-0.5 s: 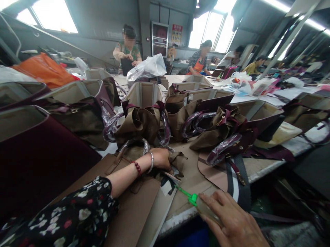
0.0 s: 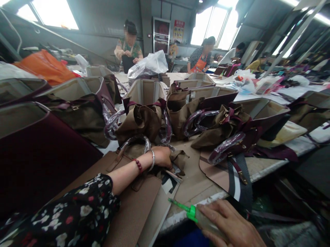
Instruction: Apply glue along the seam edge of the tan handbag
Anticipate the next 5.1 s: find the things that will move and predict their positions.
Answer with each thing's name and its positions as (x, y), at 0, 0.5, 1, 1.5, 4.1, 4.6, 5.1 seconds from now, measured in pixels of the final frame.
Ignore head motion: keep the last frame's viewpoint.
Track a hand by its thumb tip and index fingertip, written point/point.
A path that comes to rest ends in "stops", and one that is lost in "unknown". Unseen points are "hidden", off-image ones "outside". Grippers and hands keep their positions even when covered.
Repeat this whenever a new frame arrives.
tan handbag with plastic-wrapped handles: (138, 193) (138, 193) (138, 194) (139, 193) (135, 185) (136, 187) (135, 190)
glue bottle with green nozzle: (207, 223) (208, 206) (209, 208) (209, 207) hidden outside outside
left hand: (176, 174)/(169, 160) (176, 174)/(169, 160) (177, 174)/(170, 161) (176, 175)/(170, 161) (171, 147)/(168, 142) (172, 149)/(169, 145) (168, 151)/(168, 145)
right hand: (211, 221)/(201, 205) (212, 213)/(204, 197) (213, 209)/(204, 195) (210, 211)/(203, 196) unknown

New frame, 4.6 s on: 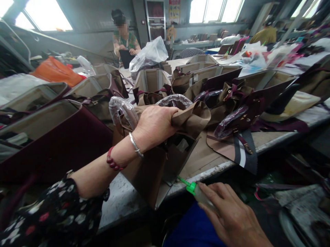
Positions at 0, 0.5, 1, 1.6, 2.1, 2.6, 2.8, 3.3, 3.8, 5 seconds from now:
tan handbag with plastic-wrapped handles: (156, 154) (156, 156) (158, 152) (161, 143) (160, 153) (159, 160) (161, 159) (159, 162) (154, 163) (151, 165)
glue bottle with green nozzle: (204, 198) (198, 201) (206, 192) (206, 184) (205, 191) (204, 186) (205, 188) (203, 190) (202, 195) (201, 201)
left hand: (181, 124)/(178, 122) (177, 125)/(177, 122) (176, 121)/(175, 121) (175, 117)/(176, 121) (176, 134)/(173, 139) (175, 145)/(171, 149) (176, 145)/(173, 148) (175, 146)/(170, 152) (165, 150)/(164, 158) (166, 153)/(163, 157)
right hand: (206, 202)/(198, 186) (205, 201)/(198, 186) (209, 192)/(204, 178) (211, 186)/(205, 172) (207, 193)/(202, 179) (208, 190)/(202, 177) (208, 191)/(202, 178) (205, 193)/(200, 179) (204, 200)/(199, 185) (207, 202)/(199, 188)

